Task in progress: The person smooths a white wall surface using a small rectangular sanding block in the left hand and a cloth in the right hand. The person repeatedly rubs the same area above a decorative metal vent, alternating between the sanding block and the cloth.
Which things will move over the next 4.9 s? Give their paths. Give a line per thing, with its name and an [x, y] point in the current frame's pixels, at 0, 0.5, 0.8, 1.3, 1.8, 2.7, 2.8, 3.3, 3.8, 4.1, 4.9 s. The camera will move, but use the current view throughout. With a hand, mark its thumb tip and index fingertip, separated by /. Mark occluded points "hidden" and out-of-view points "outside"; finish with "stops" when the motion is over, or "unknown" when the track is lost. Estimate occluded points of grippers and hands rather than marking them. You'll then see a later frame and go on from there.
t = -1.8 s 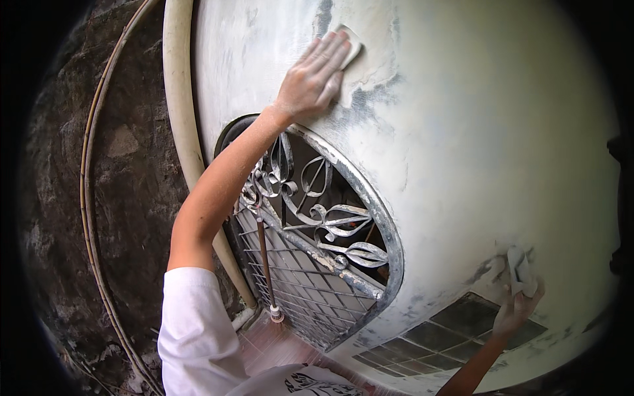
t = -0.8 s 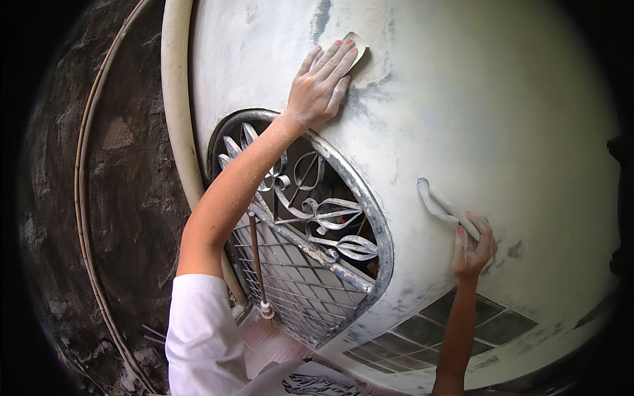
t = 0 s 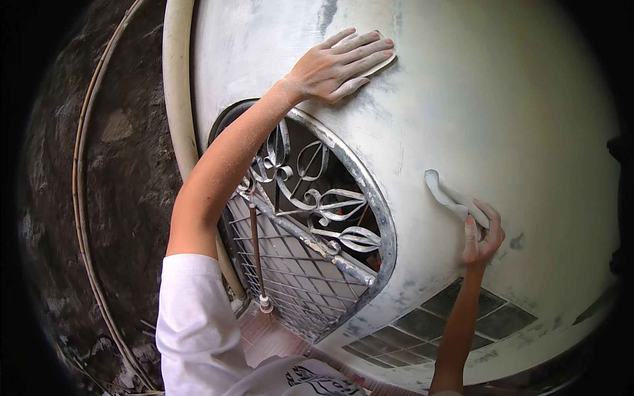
small folded sandpaper piece: [380, 62] [375, 53] [356, 47] [366, 43] [368, 53] [369, 64] [356, 35] [367, 49] [364, 94] [356, 103] [337, 11]
long curled gray sanding cloth: [454, 199] [459, 199] [466, 199] [464, 202] [455, 209] [457, 214] [457, 214] [458, 212] [453, 212] [449, 211] [444, 210]
left hand: [368, 80]/[388, 50] [373, 81]/[379, 43] [364, 72]/[356, 35] [367, 79]/[374, 46] [363, 82]/[375, 52] [347, 86]/[378, 71] [342, 62]/[365, 41] [339, 73]/[369, 56] [326, 100]/[356, 99] [326, 96]/[360, 92] [322, 39]/[343, 13]
right hand: [470, 218]/[475, 203] [477, 217]/[483, 201] [485, 220]/[490, 201] [482, 221]/[487, 203] [478, 225]/[481, 208] [475, 233]/[483, 216] [473, 235]/[482, 218] [473, 235]/[481, 221] [470, 232]/[478, 223] [464, 233]/[473, 222] [462, 232]/[469, 219]

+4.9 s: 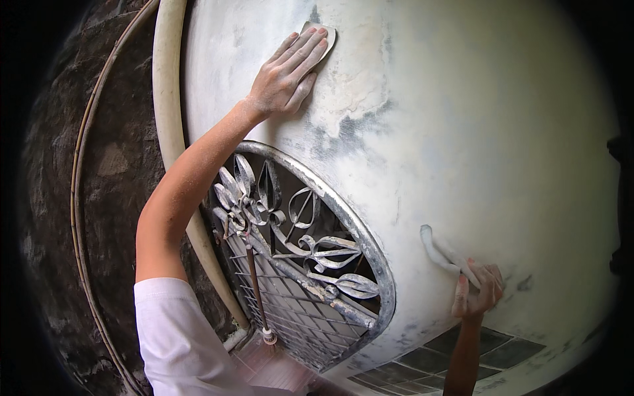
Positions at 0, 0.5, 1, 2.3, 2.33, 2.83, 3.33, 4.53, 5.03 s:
small folded sandpaper piece: [321, 40] [354, 99] [321, 39] [333, 121] [334, 121] [360, 24] [372, 27] outside outside
left hand: [308, 73]/[327, 41] [337, 135]/[370, 117] [318, 68]/[330, 33] [343, 158]/[349, 117] [342, 156]/[349, 116] [377, 55]/[373, 16] [382, 53]/[383, 16] outside outside
right hand: [465, 277]/[472, 264] [463, 276]/[471, 262] [461, 276]/[468, 262] [460, 278]/[467, 262] [460, 279]/[466, 262] [462, 275]/[469, 259] [467, 267]/[475, 249] [461, 284]/[468, 265] [465, 286]/[476, 269]

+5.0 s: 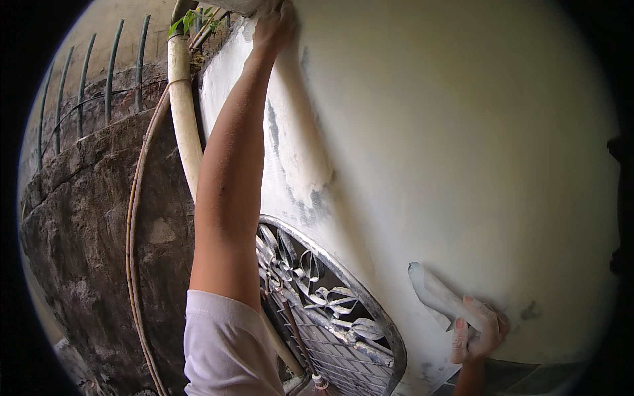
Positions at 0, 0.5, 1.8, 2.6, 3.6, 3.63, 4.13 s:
small folded sandpaper piece: [291, 66] [307, 148] [304, 162] [280, 125] [290, 164] [292, 169] [292, 175]
long curled gray sanding cloth: [441, 297] [417, 304] [445, 285] [421, 302] [422, 313] stops
left hand: [283, 6]/outside [330, 169]/[314, 133] [327, 179]/[307, 146] [300, 134]/[282, 110] [305, 169]/[293, 157] [308, 175]/[294, 162] [308, 180]/[294, 172]
right hand: [460, 321]/[468, 304] [444, 318]/[443, 302] [466, 307]/[476, 290] [447, 315]/[451, 304] [447, 321]/[451, 309] [448, 320]/[452, 309] [445, 323]/[449, 313]

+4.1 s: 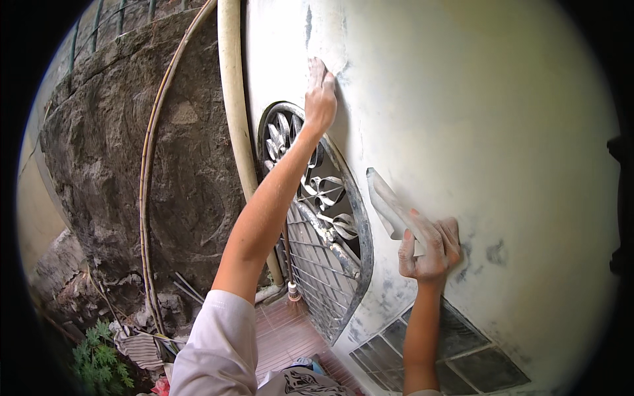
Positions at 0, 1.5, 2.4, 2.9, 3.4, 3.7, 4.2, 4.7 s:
small folded sandpaper piece: [316, 69] [315, 22] [322, 25] [325, 11] [328, 29] outside outside outside
long curled gray sanding cloth: [392, 207] [396, 201] [437, 205] [442, 211] [427, 212] [418, 204] [418, 213] [400, 217]
left hand: [328, 74]/[319, 69] [323, 31]/[315, 15] [328, 39]/[327, 18] [329, 20]/[328, 0] [340, 36]/[333, 14] outside [334, 1]/outside outside
right hand: [413, 229]/[418, 213] [415, 226]/[419, 210] [443, 238]/[462, 223] [450, 244]/[470, 226] [437, 240]/[457, 226] [429, 231]/[448, 221] [429, 241]/[447, 229] [423, 244]/[430, 224]

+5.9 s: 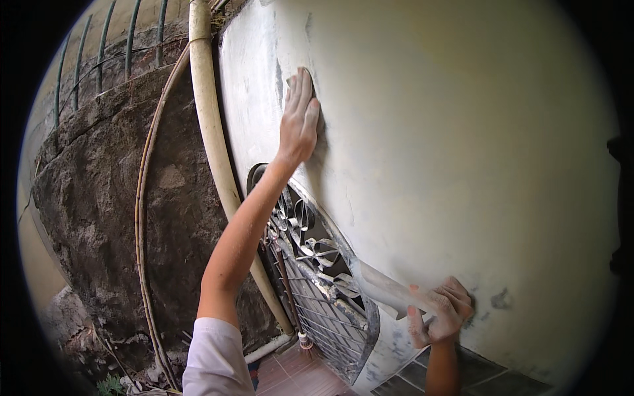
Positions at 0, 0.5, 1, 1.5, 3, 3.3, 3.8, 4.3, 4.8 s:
small folded sandpaper piece: [300, 84] [299, 71] [302, 89] [316, 81] [314, 131] [320, 79] [306, 107] [308, 138] [306, 130]
long curled gray sanding cloth: [387, 289] [385, 292] [389, 278] [414, 259] [434, 272] [438, 264] [429, 268] [420, 269] [411, 274]
left hand: [311, 103]/[302, 73] [312, 80]/[300, 56] [319, 113]/[309, 81] [325, 100]/[323, 68] [322, 153]/[324, 120] [332, 109]/[328, 74] [325, 128]/[313, 98] [325, 147]/[315, 122] [321, 146]/[310, 121]
right hand: [417, 304]/[417, 289] [413, 302]/[411, 286] [417, 299]/[422, 283] [430, 286]/[443, 271] [446, 299]/[463, 276] [448, 297]/[466, 275] [442, 292]/[456, 273] [437, 291]/[446, 273] [431, 294]/[438, 277]

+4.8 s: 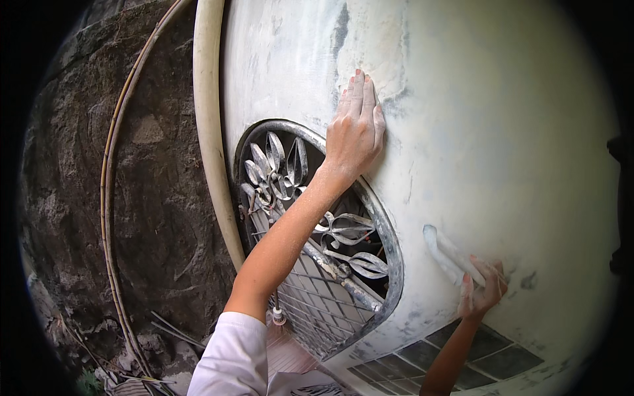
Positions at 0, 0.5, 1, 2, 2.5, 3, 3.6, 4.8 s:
small folded sandpaper piece: [359, 90] [359, 93] [370, 73] [387, 24] [350, 41] [351, 44] [353, 43] [357, 1]
long curled gray sanding cloth: [449, 256] [451, 256] [452, 253] [455, 248] [453, 250] [454, 250] [452, 250] [470, 239]
left hand: [375, 112]/[365, 81] [371, 107]/[364, 78] [396, 99]/[384, 62] [409, 54]/[399, 20] [370, 60]/[358, 33] [362, 63]/[360, 35] [365, 56]/[363, 30] [369, 15]/outside
right hand: [468, 276]/[474, 261] [469, 276]/[476, 260] [468, 272]/[477, 256] [470, 269]/[479, 253] [468, 271]/[477, 254] [467, 271]/[478, 254] [467, 273]/[476, 256] [490, 259]/[497, 239]

